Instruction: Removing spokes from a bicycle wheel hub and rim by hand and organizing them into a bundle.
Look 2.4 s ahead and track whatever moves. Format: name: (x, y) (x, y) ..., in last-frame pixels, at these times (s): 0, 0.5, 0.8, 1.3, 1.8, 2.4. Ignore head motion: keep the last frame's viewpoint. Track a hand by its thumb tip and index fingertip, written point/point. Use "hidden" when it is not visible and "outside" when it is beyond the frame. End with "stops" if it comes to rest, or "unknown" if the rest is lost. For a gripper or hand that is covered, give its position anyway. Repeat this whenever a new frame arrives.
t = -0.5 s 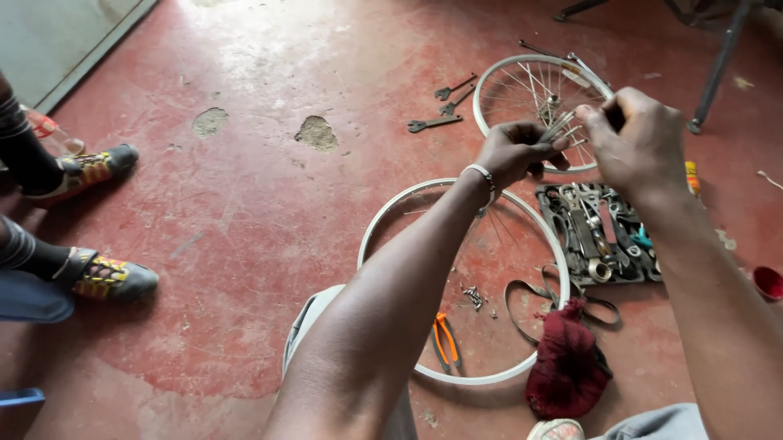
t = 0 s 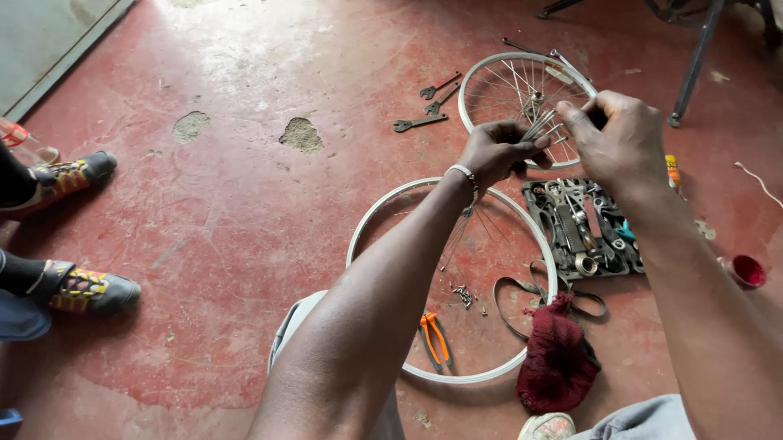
metal wheel hub with bunch of spokes: (469, 207) (469, 209) (468, 211) (471, 211) (470, 213) (481, 219)
left hand: (545, 140)/(539, 143) (546, 138)/(536, 146) (549, 139)/(539, 146) (547, 141)/(536, 146) (547, 139)/(536, 144) (548, 129)/(558, 139)
right hand: (565, 110)/(580, 131) (567, 112)/(581, 125) (565, 105)/(579, 128) (568, 119)/(572, 124) (599, 99)/(589, 112) (601, 94)/(587, 98)

